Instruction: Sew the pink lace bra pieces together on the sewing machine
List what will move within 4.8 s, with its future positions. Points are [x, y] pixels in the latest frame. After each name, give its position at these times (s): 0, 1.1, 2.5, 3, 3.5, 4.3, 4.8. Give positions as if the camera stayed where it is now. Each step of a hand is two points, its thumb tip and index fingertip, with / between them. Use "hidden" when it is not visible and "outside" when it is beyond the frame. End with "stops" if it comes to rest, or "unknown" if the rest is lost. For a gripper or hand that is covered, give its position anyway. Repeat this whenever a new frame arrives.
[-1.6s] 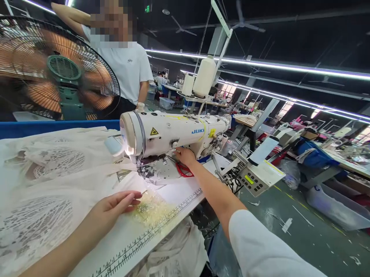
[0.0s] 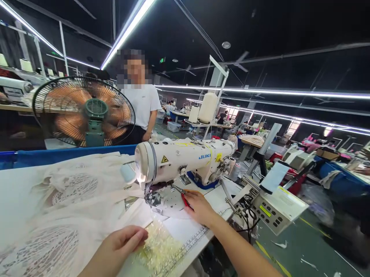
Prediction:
small metal ruler: hidden hidden hidden hidden hidden [175, 212] [136, 226]
pale pink lace bra piece: [61, 239] [95, 229] [97, 231] [57, 257] [54, 258] [68, 250] [60, 249]
left hand: [149, 231]/[147, 243] [151, 228]/[149, 239] [149, 229]/[148, 239] [147, 232]/[147, 238] [148, 232]/[147, 243] [153, 228]/[151, 238] [144, 218]/[137, 229]
right hand: [184, 208]/[182, 198] [185, 180]/[185, 175] [182, 191]/[182, 185] [183, 185]/[185, 180] [185, 184]/[187, 180] [181, 208]/[178, 206] [140, 229]/[143, 215]

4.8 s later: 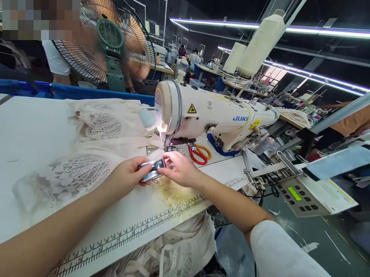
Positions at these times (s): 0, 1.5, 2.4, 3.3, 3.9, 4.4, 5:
pale pink lace bra piece: [81, 174] [110, 167] [100, 168] [105, 158] [114, 163] [100, 166] [106, 196]
left hand: [160, 166]/[154, 173] [162, 174]/[154, 185] [160, 174]/[156, 182] [155, 164]/[154, 166] [158, 170]/[157, 172] [153, 164]/[153, 163] [67, 206]/[81, 193]
right hand: [156, 173]/[159, 162] [163, 178]/[172, 176] [161, 179]/[169, 177] [217, 144]/[212, 141] [204, 185]/[199, 186] [209, 187]/[201, 190] [166, 189]/[164, 175]

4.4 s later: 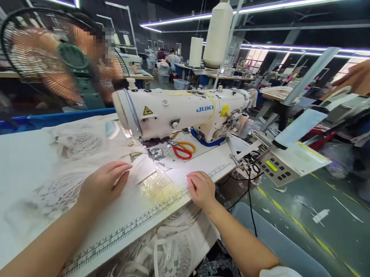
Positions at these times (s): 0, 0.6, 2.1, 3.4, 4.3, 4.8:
pale pink lace bra piece: [72, 185] [89, 210] [110, 185] [106, 189] [107, 188] [96, 176]
left hand: [127, 172]/[131, 171] [54, 227]/[69, 213] [140, 176]/[147, 168] [142, 173]/[147, 168] [141, 172]/[147, 167] [147, 182]/[154, 174]
right hand: [190, 181]/[185, 184] [147, 192]/[145, 179] [158, 179]/[156, 175] [157, 189]/[154, 180] [157, 189]/[153, 178] [155, 189]/[152, 176]

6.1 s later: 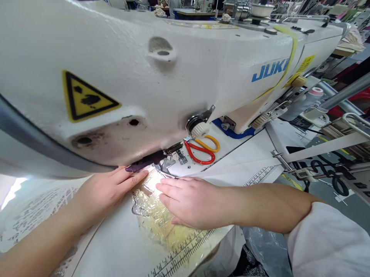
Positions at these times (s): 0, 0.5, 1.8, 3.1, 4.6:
pale pink lace bra piece: [52, 204] [54, 212] [42, 174] stops
pale pink lace bra piece: hidden hidden outside hidden [13, 270]
left hand: [127, 182]/[148, 170] [94, 248]/[99, 226] [9, 260]/[57, 219] unknown
right hand: [168, 225]/[163, 199] [171, 226]/[163, 202] outside/[205, 261] unknown

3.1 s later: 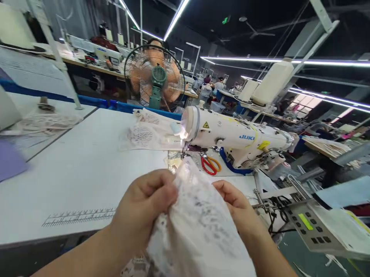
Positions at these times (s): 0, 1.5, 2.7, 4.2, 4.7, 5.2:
pale pink lace bra piece: [197, 227] [132, 159] [137, 154] [139, 153] stops
left hand: [182, 183]/[163, 209] [177, 176]/[179, 166] [176, 175]/[180, 167] unknown
right hand: [219, 205]/[209, 190] [184, 181]/[184, 179] [184, 191]/[182, 186] [188, 176]/[188, 177] stops

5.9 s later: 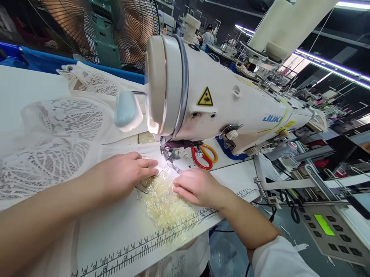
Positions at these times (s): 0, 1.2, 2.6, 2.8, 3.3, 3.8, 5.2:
pale pink lace bra piece: [55, 165] [51, 163] hidden hidden hidden [38, 229] [51, 192]
left hand: [127, 173]/[157, 173] [136, 166]/[147, 169] unknown
right hand: [173, 190]/[177, 189] [172, 191]/[177, 192] [168, 184]/[173, 185] [149, 244]/[150, 212] outside [156, 177]/[151, 176] [162, 200]/[166, 193]

